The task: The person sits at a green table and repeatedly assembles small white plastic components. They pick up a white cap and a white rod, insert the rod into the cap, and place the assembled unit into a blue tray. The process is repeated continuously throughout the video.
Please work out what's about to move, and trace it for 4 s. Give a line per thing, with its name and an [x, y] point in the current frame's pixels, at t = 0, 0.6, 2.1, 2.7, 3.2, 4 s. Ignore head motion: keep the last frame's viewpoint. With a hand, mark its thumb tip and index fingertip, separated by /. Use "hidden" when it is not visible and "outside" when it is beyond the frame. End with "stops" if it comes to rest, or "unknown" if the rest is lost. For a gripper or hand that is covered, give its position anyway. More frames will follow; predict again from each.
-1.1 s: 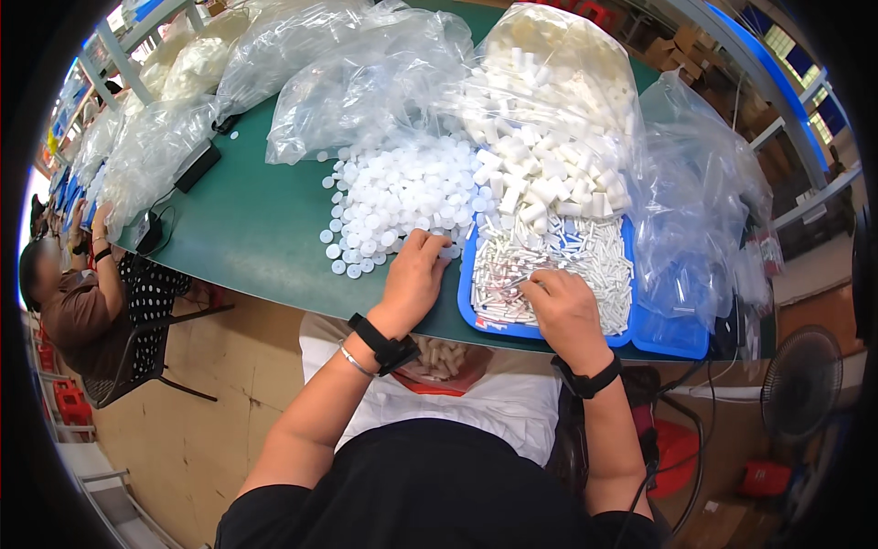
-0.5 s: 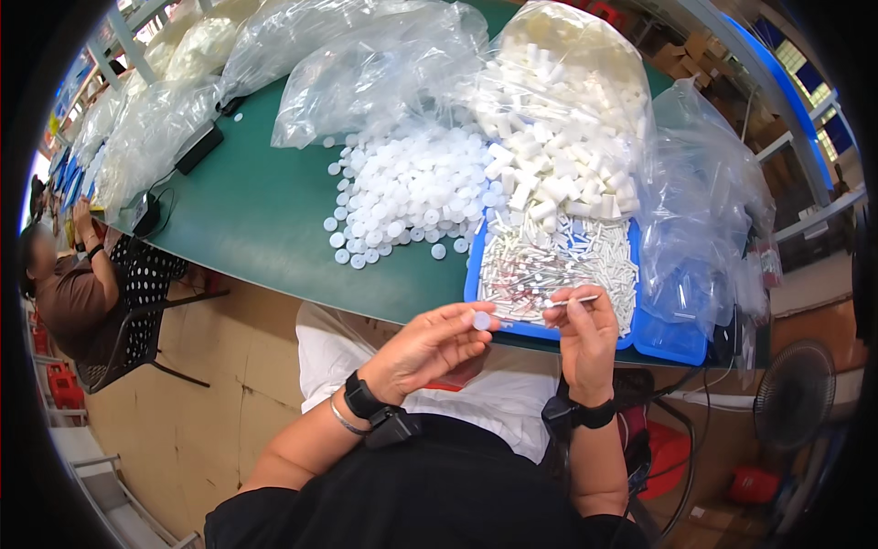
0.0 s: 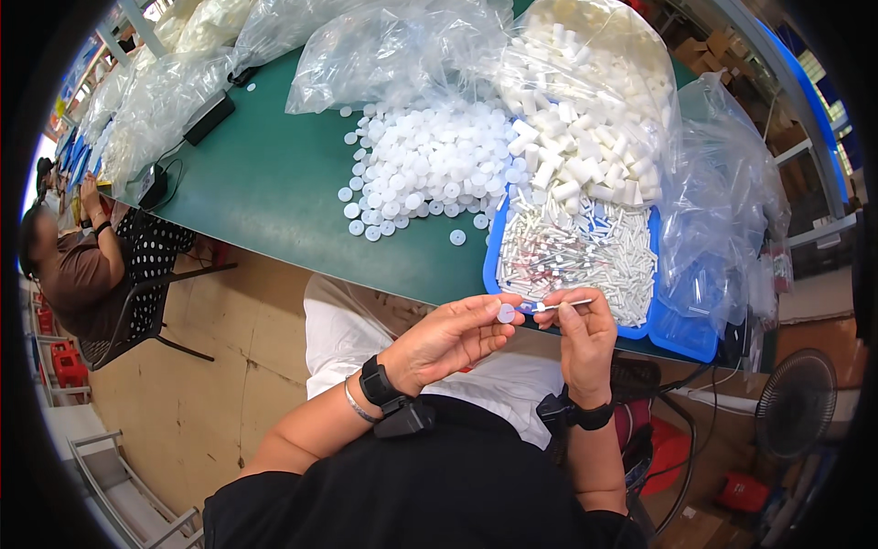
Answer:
round white plastic cap: [506, 314] [503, 314] [508, 312] [497, 296] [499, 292] [491, 300]
thin white rod with wires: [564, 305] [557, 318] [517, 321] [518, 309] [524, 306] [506, 321]
left hand: [492, 302]/[516, 300] [494, 307]/[511, 301] [494, 303]/[513, 307] [487, 294]/[501, 285] [490, 291]/[505, 279] [476, 287]/[498, 286]
right hand: [563, 309]/[563, 301] [547, 319]/[550, 315] [521, 331]/[524, 318] [572, 303]/[573, 298] [552, 322]/[554, 315] [577, 200]/[568, 188]

